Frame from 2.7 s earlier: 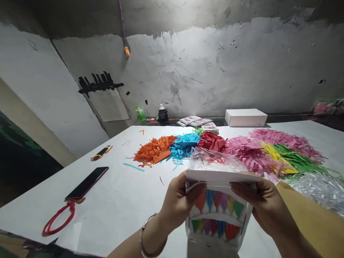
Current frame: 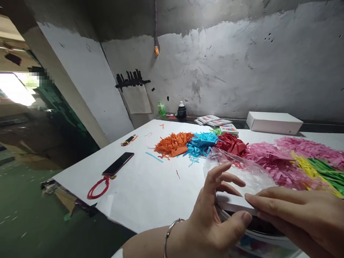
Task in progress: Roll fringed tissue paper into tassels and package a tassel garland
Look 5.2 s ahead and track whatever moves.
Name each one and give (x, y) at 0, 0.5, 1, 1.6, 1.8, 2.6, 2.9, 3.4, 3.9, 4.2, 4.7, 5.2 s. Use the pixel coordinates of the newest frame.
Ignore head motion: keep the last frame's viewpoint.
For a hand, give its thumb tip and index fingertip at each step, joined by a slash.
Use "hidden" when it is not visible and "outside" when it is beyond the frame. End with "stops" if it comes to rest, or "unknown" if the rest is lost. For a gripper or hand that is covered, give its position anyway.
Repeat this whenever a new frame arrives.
left hand: (253, 221)/(231, 166) (248, 203)/(249, 193) (301, 232)/(301, 241) (304, 237)/(305, 249) (303, 232)/(305, 243) (310, 246)/(314, 257) (304, 241)/(311, 255) (302, 241)/(315, 251) (265, 210)/(278, 208) (248, 200)/(256, 202) (229, 177)/(225, 183) unknown

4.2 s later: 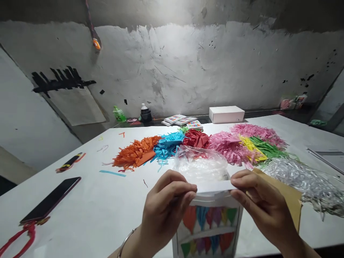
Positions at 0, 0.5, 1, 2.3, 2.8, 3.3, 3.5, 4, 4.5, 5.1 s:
white printed tassel garland box: hidden (198, 212) (203, 210) (240, 174) (227, 189) (234, 187) (239, 180) stops
brown sticker sheet: (281, 197) (281, 197) (281, 197) (281, 197) (281, 197) (281, 197) (269, 188) (266, 190) (267, 196) (264, 200)
left hand: (191, 188)/(197, 187) (192, 171)/(191, 178) unknown
right hand: (233, 193)/(233, 188) (188, 204)/(191, 181) (189, 192)/(193, 177) (267, 196)/(263, 194) (267, 198)/(265, 196) (267, 198)/(264, 195) (267, 197)/(264, 195) (274, 192)/(274, 182) (277, 187)/(270, 182) (279, 192)/(274, 188)

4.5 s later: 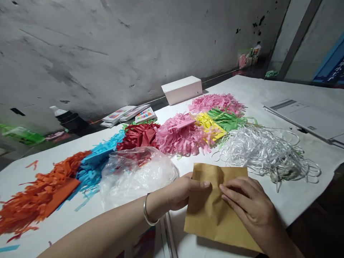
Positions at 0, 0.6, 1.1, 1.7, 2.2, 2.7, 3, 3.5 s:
white printed tassel garland box: (150, 241) (150, 241) (150, 241) (150, 241) outside outside outside outside
brown sticker sheet: (220, 204) (219, 207) (218, 212) (223, 193) (208, 207) stops
left hand: (213, 188)/(220, 182) (213, 185)/(220, 184) (211, 186)/(216, 184) (196, 176)/(193, 159) (162, 236)/(166, 210) (159, 246)/(159, 216) (159, 251)/(158, 219) (159, 250)/(156, 220)
right hand: (229, 191)/(219, 188) (231, 199)/(222, 200) (232, 200)/(222, 203) (218, 231)/(222, 233) (170, 241)/(177, 245) (157, 228)/(168, 226) (157, 228)/(167, 224) (164, 226)/(171, 222)

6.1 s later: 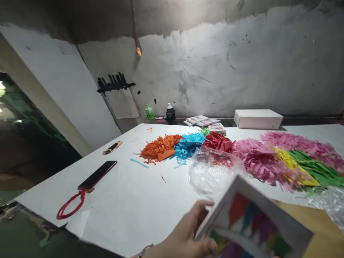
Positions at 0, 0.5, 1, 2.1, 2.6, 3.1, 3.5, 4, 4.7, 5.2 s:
white printed tassel garland box: (253, 228) (203, 110) (183, 117) stops
stack of green fringed tissue: (317, 167) (317, 167) (317, 167) (317, 167) (317, 167) (317, 167) (318, 166) (331, 170) (330, 177) (331, 180)
left hand: (216, 256)/(219, 215) (204, 129)/(210, 135) (188, 243)/(190, 237) (189, 234)/(189, 228) unknown

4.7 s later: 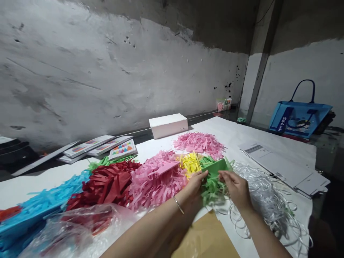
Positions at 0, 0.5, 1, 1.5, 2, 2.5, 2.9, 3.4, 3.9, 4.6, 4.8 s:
left hand: (211, 172)/(209, 174) (211, 176)/(211, 173) (211, 180)/(211, 173) (213, 180)/(213, 174) stops
right hand: (223, 176)/(217, 176) (217, 175)/(216, 180) (214, 179)/(214, 183) (215, 180)/(214, 183) (215, 180)/(215, 184) (215, 182)/(215, 184) (218, 180)/(218, 183) (218, 180)/(218, 181) (215, 179)/(216, 178) (216, 174)/(218, 180) (217, 175)/(219, 179)

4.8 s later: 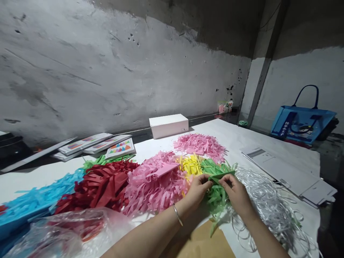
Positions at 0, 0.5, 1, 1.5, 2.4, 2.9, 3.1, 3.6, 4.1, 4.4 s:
stack of green fringed tissue: (219, 178) (218, 178) (219, 179) (220, 181) (185, 123) (212, 165) (206, 163) (209, 177) stops
green fringed tissue sheet: hidden hidden hidden (233, 197) (245, 187) (237, 195) (236, 207) outside outside outside
clear plastic bag: (74, 234) (74, 234) (74, 234) (74, 234) (74, 234) (74, 234) (74, 234) (74, 234) (74, 234) outside
left hand: (217, 183)/(215, 182) (215, 188)/(217, 187) (210, 185)/(215, 181) (213, 183)/(213, 186) (174, 111)/(173, 114) (214, 174)/(214, 163) (230, 190)/(238, 171) (180, 134)/(186, 135) outside outside
right hand: (220, 179)/(221, 183) (225, 183)/(218, 178) (227, 181)/(219, 178) (242, 175)/(238, 172) (267, 175)/(268, 174) (250, 173)/(248, 165) (239, 183)/(231, 170) outside (140, 244)/(147, 222) outside

